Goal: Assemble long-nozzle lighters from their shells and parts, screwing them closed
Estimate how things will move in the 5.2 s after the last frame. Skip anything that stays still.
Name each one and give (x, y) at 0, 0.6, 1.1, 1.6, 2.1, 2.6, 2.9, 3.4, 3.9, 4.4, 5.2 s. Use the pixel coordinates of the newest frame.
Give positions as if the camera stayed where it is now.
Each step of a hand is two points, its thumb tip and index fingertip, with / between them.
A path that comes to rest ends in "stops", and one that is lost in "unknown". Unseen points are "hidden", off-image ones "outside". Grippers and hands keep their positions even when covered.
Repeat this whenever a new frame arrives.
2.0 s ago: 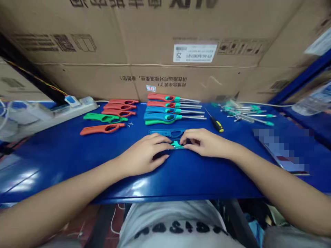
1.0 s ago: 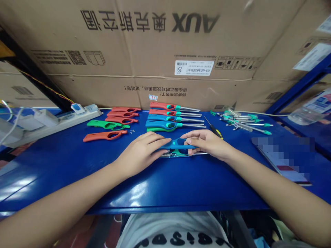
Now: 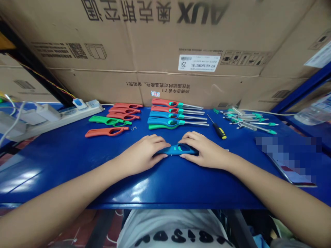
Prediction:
blue lighter body with long nozzle: (175, 153) (175, 153) (174, 153) (174, 153) (175, 152) (176, 152) (175, 153) (175, 152) (176, 147) (177, 147) (176, 152)
right hand: (182, 156)/(177, 147) (184, 157)/(176, 145) (182, 155)/(176, 146) (182, 156)/(176, 146) (193, 154)/(195, 152) (194, 152)/(194, 151) (193, 153)/(194, 153) (190, 154)/(193, 152) (191, 146)/(193, 144) (191, 144)/(193, 145) (191, 148)/(193, 148)

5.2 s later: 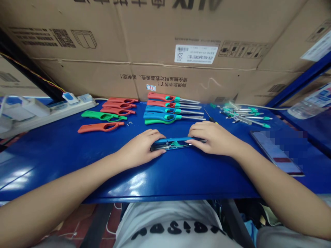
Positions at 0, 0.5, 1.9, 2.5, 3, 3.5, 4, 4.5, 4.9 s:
blue lighter shell half: (172, 140) (166, 130) (162, 132) stops
left hand: (166, 150)/(167, 142) (158, 131)/(162, 131) (167, 153)/(179, 149) (167, 153)/(179, 149) (167, 153)/(179, 149) (167, 153)/(180, 148) (167, 153)/(179, 149) (167, 153)/(178, 149) (165, 152)/(177, 149)
right hand: (187, 142)/(189, 142) (187, 136)/(186, 131) (188, 149)/(184, 149) (188, 153)/(183, 151) (189, 154)/(182, 151) (189, 155)/(181, 152) (186, 155)/(182, 153) (186, 155)/(182, 154) (187, 157)/(182, 155)

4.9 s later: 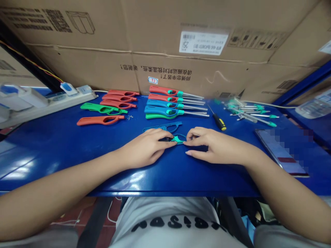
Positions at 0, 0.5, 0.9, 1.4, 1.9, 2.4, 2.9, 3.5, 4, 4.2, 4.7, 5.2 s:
blue lighter shell half: (163, 127) (163, 127) (163, 127) (168, 127) (161, 129) (162, 127) (170, 125) (175, 128) (173, 134) (172, 137) (172, 140) (172, 140)
left hand: (166, 147)/(178, 145) (165, 147)/(178, 145) (166, 145)/(179, 144) (165, 137)/(173, 133) (151, 127)/(147, 127) (154, 131)/(148, 130) (160, 130)/(155, 130) (163, 130)/(166, 129) (165, 140)/(166, 133) (164, 143)/(166, 136) (165, 147)/(167, 139) (164, 147)/(167, 139)
right hand: (188, 154)/(183, 151) (191, 140)/(192, 140) (190, 141)/(193, 141) (190, 139)/(193, 140) (193, 128)/(191, 128) (188, 131)/(183, 121) (191, 124)/(186, 114) (195, 128)/(193, 127) (196, 138)/(194, 136) (195, 141)/(194, 140) (195, 144)/(194, 142) (193, 145)/(195, 144)

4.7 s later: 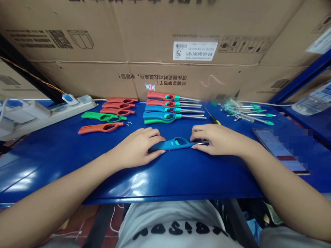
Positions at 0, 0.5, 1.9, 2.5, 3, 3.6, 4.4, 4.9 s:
blue lighter body with long nozzle: (172, 147) (172, 147) (173, 142) (171, 147) (171, 146) (174, 142) (171, 140) (171, 145)
green nozzle collar: hidden hidden hidden hidden hidden hidden (189, 136) (187, 144)
left hand: (164, 151)/(166, 143) (163, 152)/(166, 143) (166, 146)/(165, 142) (168, 152)/(167, 146) (168, 152)/(167, 146) (167, 148)/(170, 140) (168, 140)/(165, 152) (167, 150)/(157, 158)
right hand: (193, 147)/(193, 145) (192, 148)/(194, 147) (185, 145)/(188, 141) (182, 151)/(175, 142) (185, 147)/(179, 143) (191, 141)/(186, 132) (189, 138)/(186, 135) (186, 148)/(189, 149)

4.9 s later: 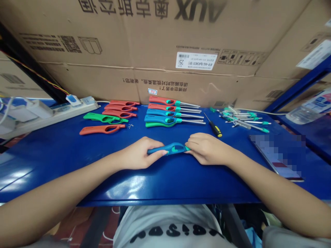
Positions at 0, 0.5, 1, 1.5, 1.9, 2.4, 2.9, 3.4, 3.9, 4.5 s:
blue lighter shell half: (170, 149) (172, 148) (169, 148) (173, 151) (171, 154) (170, 154) (171, 154) (175, 154) (181, 153) (182, 152)
blue lighter body with long nozzle: (171, 148) (173, 146) (173, 148) (176, 150) (173, 153) (173, 153) (173, 153) (178, 153) (184, 152) (184, 151)
black and yellow screwdriver: (215, 128) (215, 128) (211, 126) (198, 111) (147, 131) (143, 131) (144, 129) (159, 118) (194, 119) (195, 122)
green nozzle collar: (187, 148) (191, 144) (191, 146) (194, 148) hidden hidden hidden hidden hidden hidden
small screw: hidden hidden hidden hidden hidden hidden hidden (131, 121) (167, 141) (165, 148)
left hand: (168, 153)/(157, 160) (167, 151)/(171, 144) (160, 153)/(162, 145) (159, 156)/(162, 151) (161, 161)/(165, 153) (161, 161)/(165, 151) (162, 161)/(166, 151) (166, 161)/(169, 151) (171, 150)/(171, 138) (170, 151)/(171, 149)
right hand: (186, 152)/(189, 153) (189, 146)/(191, 148) (204, 127)/(205, 120) (203, 112)/(196, 108) (153, 131)/(149, 130) (149, 130)/(146, 128) (149, 129)/(147, 128) (172, 111)/(168, 114) (202, 103)/(195, 114) (203, 103)/(195, 117)

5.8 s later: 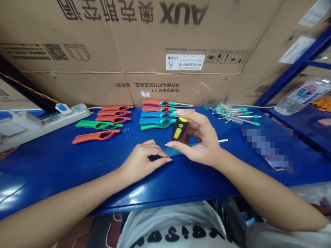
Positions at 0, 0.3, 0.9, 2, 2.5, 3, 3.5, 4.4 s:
left hand: (171, 160)/(170, 160) (170, 158)/(170, 155) (167, 160)/(170, 149) (171, 164)/(171, 156) stops
right hand: (170, 146)/(174, 113) (170, 143)/(171, 110) (169, 140)/(172, 111) (177, 130)/(169, 107) (171, 133)/(170, 117) (181, 127)/(167, 114) (173, 131)/(168, 118) (183, 125)/(166, 112)

